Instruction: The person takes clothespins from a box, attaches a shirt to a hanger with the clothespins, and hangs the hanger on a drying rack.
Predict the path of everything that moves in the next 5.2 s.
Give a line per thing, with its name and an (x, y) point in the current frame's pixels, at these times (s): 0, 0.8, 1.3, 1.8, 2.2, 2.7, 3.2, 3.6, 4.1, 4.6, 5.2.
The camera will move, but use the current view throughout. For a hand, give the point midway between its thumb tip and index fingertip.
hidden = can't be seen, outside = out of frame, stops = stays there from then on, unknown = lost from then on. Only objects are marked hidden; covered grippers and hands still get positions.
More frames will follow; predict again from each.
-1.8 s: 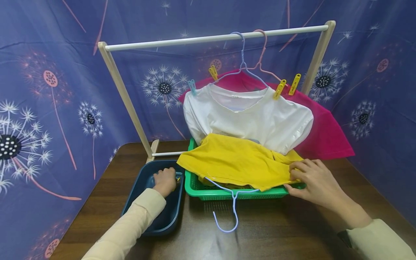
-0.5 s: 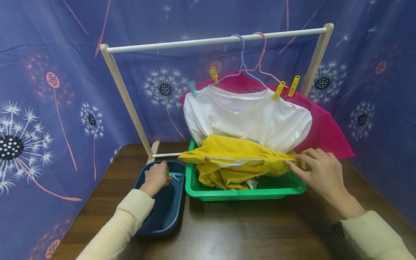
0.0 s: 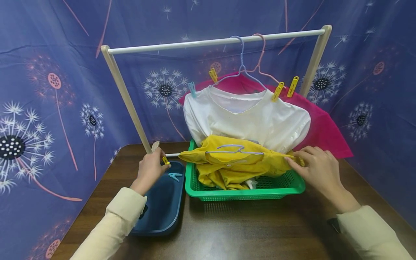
light blue wire hanger: (238, 152) (239, 145) (239, 145) (240, 144) (241, 144) (240, 145) (240, 146) (240, 147) (239, 145) (240, 141) (240, 140)
yellow clothespin: (166, 161) (184, 143) (191, 146) (194, 145) (195, 145) (196, 146) (196, 146) (196, 146) (196, 144) stops
left hand: (170, 163) (184, 145) (190, 146) (194, 146) (194, 143) (196, 144) (198, 145) (195, 144) (199, 146) (199, 144) (183, 153)

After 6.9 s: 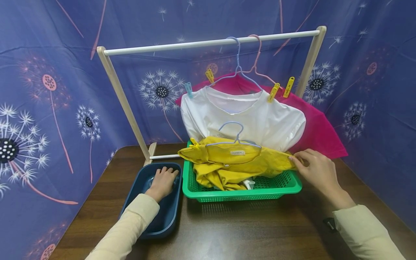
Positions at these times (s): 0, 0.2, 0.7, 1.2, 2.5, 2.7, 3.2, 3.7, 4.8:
light blue clothespin: (176, 179) (175, 179) hidden hidden (173, 164) (180, 164) (200, 165) (225, 167) (268, 153)
left hand: (179, 180) (179, 180) (177, 181) (177, 181) (177, 164) (183, 164) (206, 166) (231, 167) (277, 150)

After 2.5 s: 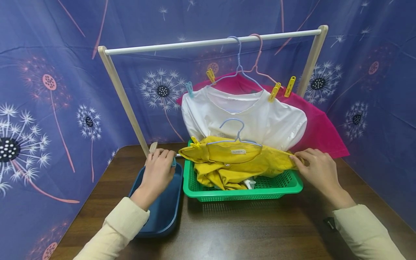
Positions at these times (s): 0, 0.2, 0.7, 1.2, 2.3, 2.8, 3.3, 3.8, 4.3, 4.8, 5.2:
yellow T-shirt: (234, 162) (234, 162) (234, 162) (236, 162) (228, 158) (228, 157) (228, 157) (228, 157) (227, 158) (221, 159) (236, 163)
light blue clothespin: (174, 163) (181, 163) (201, 164) (226, 167) (270, 153) (275, 147) stops
left hand: (178, 163) (184, 164) (206, 166) (232, 167) (278, 150) (284, 143) (285, 142) (282, 144) (278, 143) (265, 153) (238, 156)

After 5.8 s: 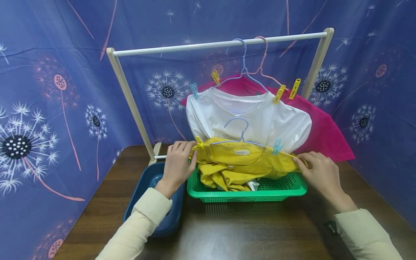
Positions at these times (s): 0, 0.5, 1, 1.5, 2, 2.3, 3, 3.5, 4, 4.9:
yellow T-shirt: (237, 163) (237, 163) (237, 163) (236, 163) (236, 157) (235, 151) (231, 137) (226, 122) (225, 123) (226, 132)
light blue wire hanger: (242, 139) (242, 139) (242, 139) (241, 138) (240, 122) (235, 109) (229, 75) (218, 55) (213, 60) (216, 71)
yellow clothespin: (200, 142) (199, 142) (199, 142) (198, 142) (194, 132) (189, 120) (181, 94) (173, 77) (172, 80) (185, 86)
light blue clothespin: (278, 147) (277, 147) (277, 147) (277, 145) (278, 133) (276, 119) (271, 86) (259, 62) (252, 64) (251, 77)
left hand: (200, 148) (191, 150) (193, 151) (192, 150) (186, 141) (180, 132) (170, 106) (161, 90) (160, 93) (164, 116)
right hand: (302, 161) (303, 161) (302, 161) (303, 159) (305, 148) (305, 134) (303, 103) (292, 74) (284, 75) (288, 95)

